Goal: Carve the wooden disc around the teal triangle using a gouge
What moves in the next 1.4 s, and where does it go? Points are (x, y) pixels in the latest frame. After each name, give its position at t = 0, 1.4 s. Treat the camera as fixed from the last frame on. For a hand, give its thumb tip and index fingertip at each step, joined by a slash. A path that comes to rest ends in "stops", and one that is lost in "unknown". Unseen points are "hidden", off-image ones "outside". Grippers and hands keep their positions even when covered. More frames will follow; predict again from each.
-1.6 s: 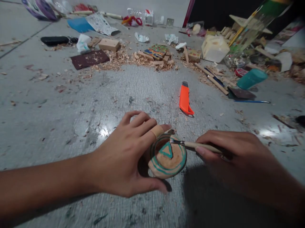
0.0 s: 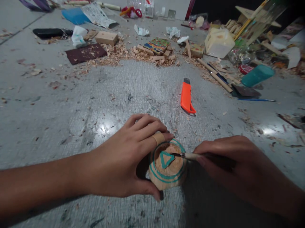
wooden disc with teal triangle and rings: (168, 163) (162, 153)
left hand: (166, 194)/(175, 141) (161, 182)/(168, 137)

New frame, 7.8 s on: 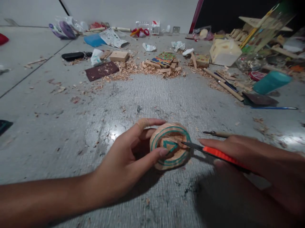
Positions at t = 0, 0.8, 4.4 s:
wooden disc with teal triangle and rings: (170, 146) (157, 156) (155, 146)
orange utility knife: (219, 155) (204, 160) (192, 166)
left hand: (171, 150)/(167, 129) (166, 134)/(165, 132) (158, 126)/(151, 130)
right hand: (220, 165)/(201, 148) (213, 174)/(188, 144) (216, 189)/(187, 157)

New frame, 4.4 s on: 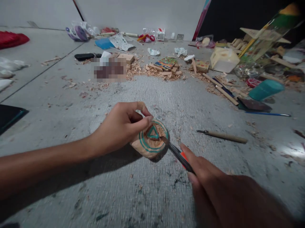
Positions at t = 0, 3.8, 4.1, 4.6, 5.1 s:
wooden disc with teal triangle and rings: (152, 138) (168, 159) stops
orange utility knife: (183, 159) (187, 157) (190, 158) (185, 159) (191, 158)
left hand: (155, 121)/(149, 124) (160, 175)/(175, 146) (161, 181)/(176, 145) stops
right hand: (203, 180)/(180, 151) (206, 169)/(201, 173) (199, 158)/(189, 156) (205, 162)/(197, 168) (198, 158)/(185, 151)

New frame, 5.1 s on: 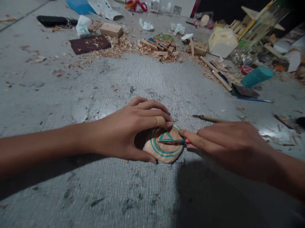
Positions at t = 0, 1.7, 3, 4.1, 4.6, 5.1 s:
wooden disc with teal triangle and rings: (165, 143) (164, 145) (162, 154) (161, 156) (160, 156) (158, 157)
wooden-handled gouge: (215, 120) hidden (223, 165) (215, 159) (212, 154) (210, 150)
orange utility knife: (188, 141) (217, 113) (196, 72) stops
left hand: (158, 163)/(172, 131) (155, 165)/(170, 135) (148, 168)/(178, 141) (146, 166)/(182, 143) (154, 168)/(176, 145) (154, 168)/(168, 150)
right hand: (195, 141)/(181, 135) (206, 117)/(200, 115) (186, 156)/(173, 166) (181, 149)/(174, 163) unknown

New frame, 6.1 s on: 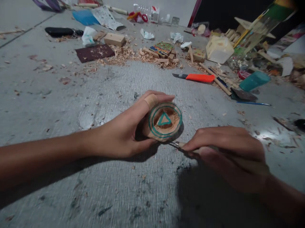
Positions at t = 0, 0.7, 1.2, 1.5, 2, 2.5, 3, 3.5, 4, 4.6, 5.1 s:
wooden disc with teal triangle and rings: (164, 121) (174, 144) (164, 119) (161, 130) (160, 136) (164, 136) (167, 139) (164, 142) (167, 141) stops
wooden-handled gouge: (217, 157) (226, 161) (213, 157) (199, 153) (199, 154) (210, 160) (229, 152) (212, 138) (208, 151) (215, 155) (213, 151)
left hand: (159, 143)/(180, 103) (168, 152)/(187, 132) (161, 115)/(168, 119) (161, 112)/(166, 118) (162, 118)/(168, 118) (158, 135)/(171, 120) (163, 138)/(172, 127) (160, 140)/(172, 134) (160, 141)/(171, 129) (162, 141)/(172, 127) (163, 142)/(170, 129)
right hand: (197, 155)/(188, 159) (196, 151)/(194, 162) (200, 162)/(181, 149) (192, 159)/(177, 147) (192, 157)/(175, 148) (197, 159)/(176, 154) (193, 140)/(208, 170) (178, 134)/(211, 157) (205, 147)/(190, 152) (211, 155)/(191, 156) (204, 150)/(191, 163)

